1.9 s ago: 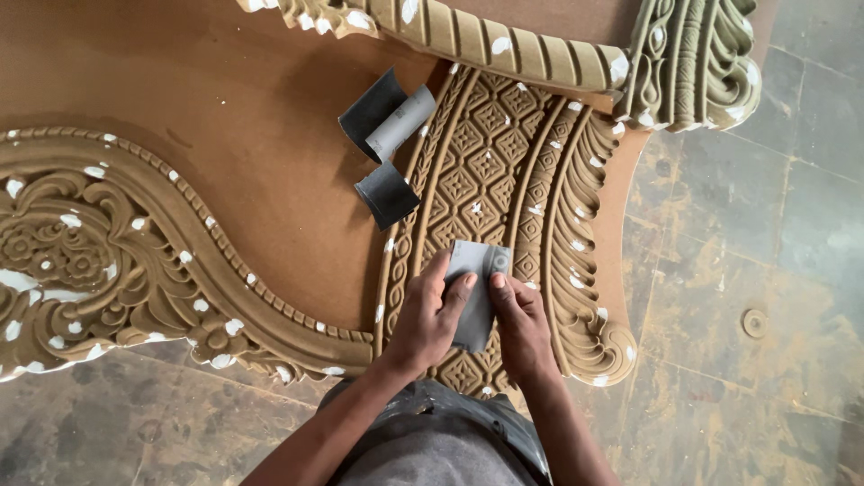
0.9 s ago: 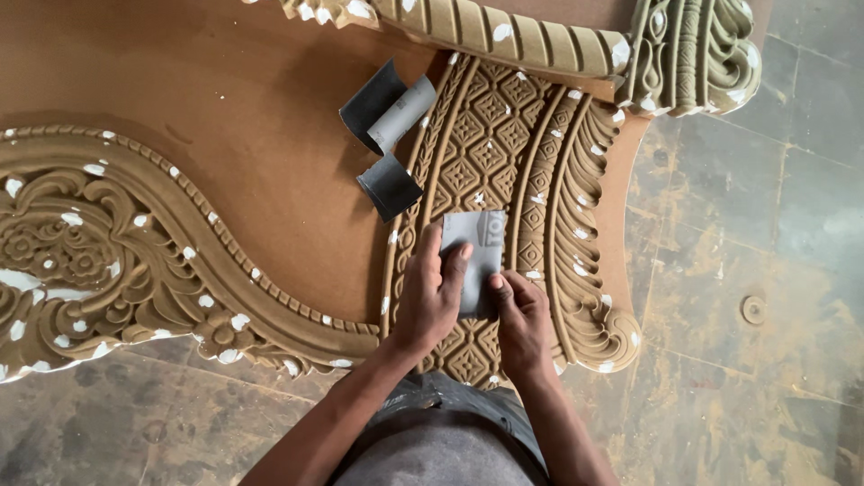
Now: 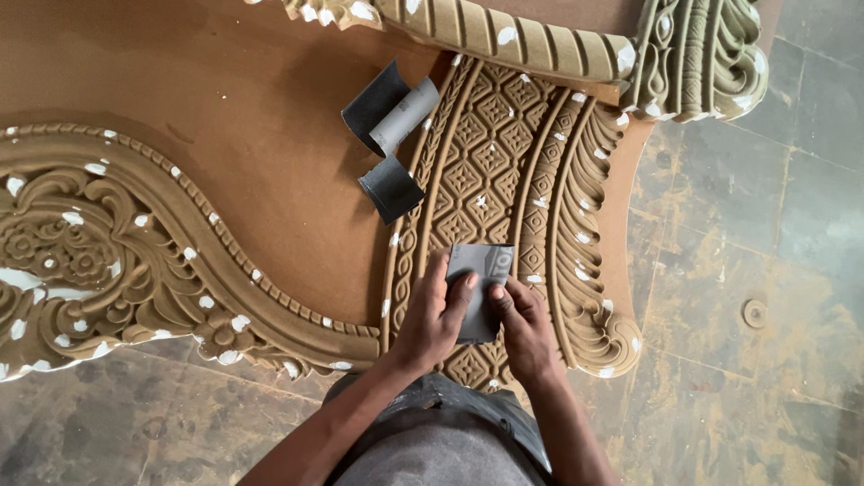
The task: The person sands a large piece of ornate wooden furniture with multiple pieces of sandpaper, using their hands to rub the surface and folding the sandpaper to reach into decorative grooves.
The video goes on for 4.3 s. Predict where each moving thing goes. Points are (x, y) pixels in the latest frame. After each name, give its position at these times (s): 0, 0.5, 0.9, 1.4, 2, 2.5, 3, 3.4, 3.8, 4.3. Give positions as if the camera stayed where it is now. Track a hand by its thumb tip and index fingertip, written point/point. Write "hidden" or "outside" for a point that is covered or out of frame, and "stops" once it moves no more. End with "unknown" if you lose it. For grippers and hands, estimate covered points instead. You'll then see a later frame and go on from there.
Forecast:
dark grey sandpaper sheet: (479, 289) (488, 309) (492, 321) (492, 320) (485, 349) (486, 373) (494, 440) (504, 392) (504, 415) (498, 414)
left hand: (473, 277)/(470, 260) (479, 295)/(479, 274) (489, 301)/(488, 286) (486, 302)/(485, 283) (499, 329)/(490, 318) (491, 331)/(463, 339) (495, 485)/(448, 471) (503, 431)/(446, 415) (477, 455)/(423, 431) (479, 433)/(439, 416)
right hand: (495, 287)/(476, 284) (515, 282)/(496, 294) (531, 266)/(514, 301) (530, 276)/(510, 300) (480, 333)/(493, 332) (492, 354)/(509, 374) (498, 475)/(522, 459) (522, 413)/(544, 389) (544, 425)/(557, 401) (494, 455)/(516, 448)

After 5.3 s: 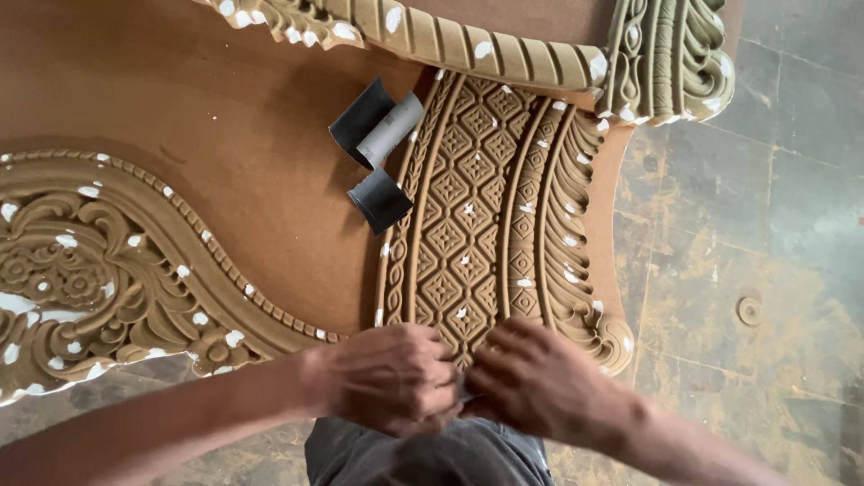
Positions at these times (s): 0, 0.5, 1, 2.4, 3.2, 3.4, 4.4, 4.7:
dark grey sandpaper sheet: (462, 396) (469, 407) (489, 468) (482, 454) (449, 334) (447, 328) (452, 344) (470, 329)
left hand: (453, 406)/(413, 399) (466, 451)/(425, 423) (425, 452)/(422, 453) (431, 454)/(396, 438) (423, 296)/(426, 321) (416, 281)/(419, 323) (404, 278)/(421, 317) (404, 301)/(430, 321)
right hand: (469, 413)/(468, 374) (488, 450)/(483, 424) (537, 474)/(534, 465) (509, 468)/(556, 452) (493, 307)/(487, 305) (501, 315)/(477, 285) (510, 352)/(476, 319) (526, 301)/(520, 340)

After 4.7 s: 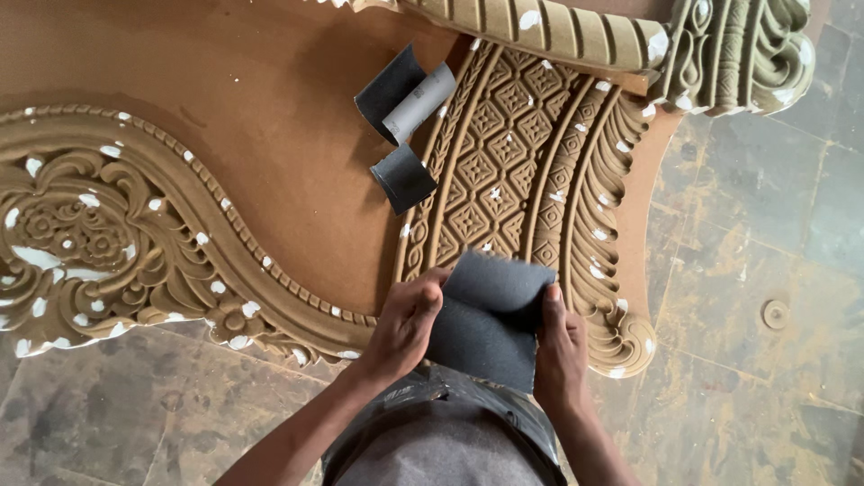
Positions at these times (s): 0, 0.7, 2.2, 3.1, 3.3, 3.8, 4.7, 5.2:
dark grey sandpaper sheet: (491, 320) (479, 281) (498, 305) (491, 313) (489, 311) (473, 294) (473, 333) (477, 328)
left hand: (425, 291)/(450, 309) (455, 280)/(455, 260) (493, 291)/(495, 289) (487, 278)/(494, 252) (471, 267)/(482, 248) (448, 250)/(447, 209) (473, 310)/(436, 329) (476, 320)/(453, 335)
right hand: (553, 294)/(541, 332) (501, 308)/(511, 291) (506, 299)/(512, 294) (517, 295)/(512, 293) (504, 286)/(503, 285) (517, 266)/(514, 284) (492, 278)/(487, 276) (489, 287)/(503, 258)

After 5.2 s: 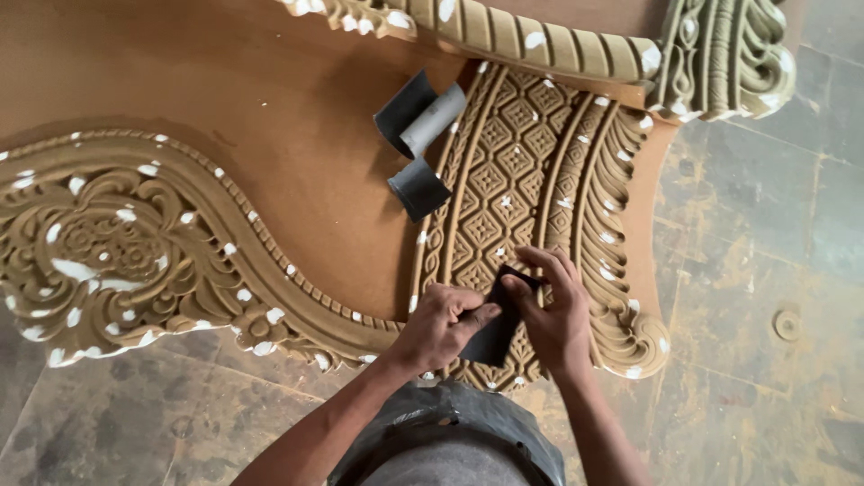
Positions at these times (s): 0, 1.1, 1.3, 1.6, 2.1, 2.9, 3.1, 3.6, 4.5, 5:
dark grey sandpaper sheet: (498, 319) (524, 352) (519, 386) (510, 384) (503, 362) (490, 340) (494, 333) (491, 312) (476, 306) (525, 295)
left hand: (497, 311)/(475, 329) (529, 331)/(527, 287) (532, 344)/(528, 329) (499, 328)/(509, 336) (514, 312)/(509, 315) (479, 308)/(470, 301) (480, 300)/(472, 286) (478, 311)/(485, 280) (458, 306)/(468, 285) (427, 278)/(430, 250)
right hand: (508, 278)/(520, 252) (534, 315)/(537, 314) (533, 336)/(531, 332) (526, 346)/(532, 341) (532, 324)/(522, 316) (526, 323)/(521, 329) (536, 319)/(536, 294) (522, 323)/(529, 302) (507, 311)/(513, 295) (526, 303)/(536, 292)

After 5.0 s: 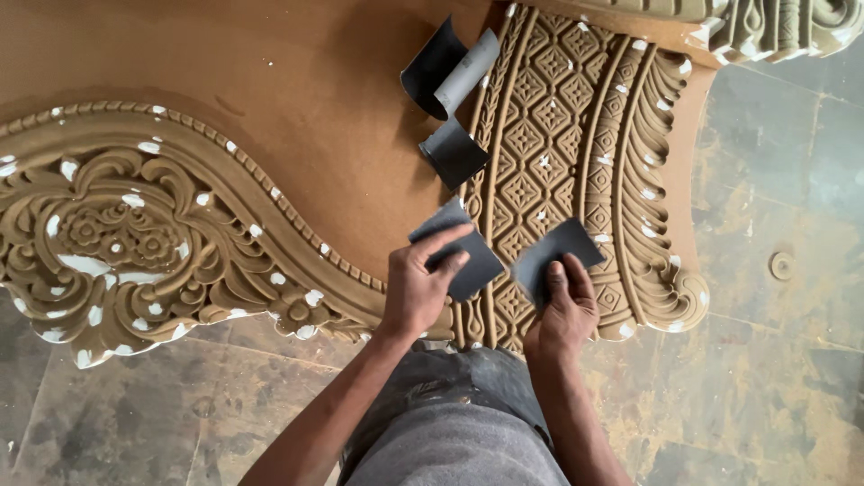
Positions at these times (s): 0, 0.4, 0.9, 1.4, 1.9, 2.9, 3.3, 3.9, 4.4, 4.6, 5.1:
dark grey sandpaper sheet: (556, 262) (527, 265) (488, 278) (510, 306) (516, 321) (526, 310) (528, 312) (537, 313) (537, 306) (536, 312) (531, 317)
small dark sandpaper piece: (458, 250) (386, 219) (371, 214) stops
left hand: (469, 254)/(471, 225) (411, 246)/(408, 192) (476, 290)/(471, 282) (498, 285)/(508, 256) (529, 281)/(534, 285) (525, 291)/(542, 283) (525, 287)/(537, 280) (534, 291)/(540, 287) (537, 285)/(534, 283) (541, 287)/(538, 286) (535, 292)/(536, 293)
right hand: (558, 270)/(568, 258) (529, 286)/(555, 253) (539, 280)/(512, 257) (538, 293)/(537, 274) (548, 301)/(541, 298) (561, 296)/(544, 287) (553, 297)/(542, 293) (541, 300)/(542, 293) (558, 288)/(541, 294) (554, 301)/(540, 302) (548, 309)/(539, 308)

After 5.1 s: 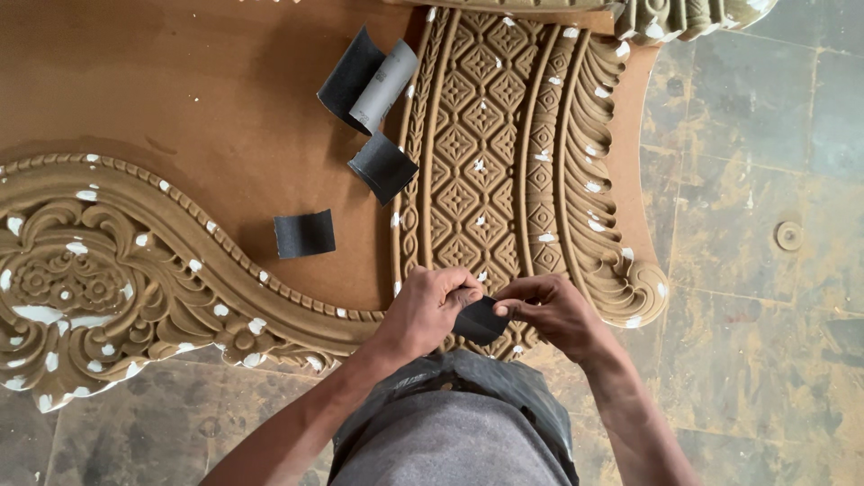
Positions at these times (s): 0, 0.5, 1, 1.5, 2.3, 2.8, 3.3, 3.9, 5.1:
dark grey sandpaper sheet: (479, 320) (481, 319) (478, 334) (489, 343) (472, 342) (481, 328) (476, 327) (486, 333) (485, 299)
left hand: (478, 295)/(481, 296) (477, 293)/(481, 293) (476, 308)/(478, 310) (484, 319)/(492, 316) (473, 316)/(475, 312) (475, 302)/(477, 298) (463, 293)/(474, 294) (473, 302)/(475, 306) (473, 296)/(481, 266)
right hand: (497, 310)/(494, 309) (510, 307)/(496, 317) (499, 341)/(499, 346) (508, 337)/(499, 346) (486, 327)/(480, 333) (493, 313)/(492, 313) (492, 310)/(496, 310) (488, 313)/(499, 326) (505, 300)/(497, 271)

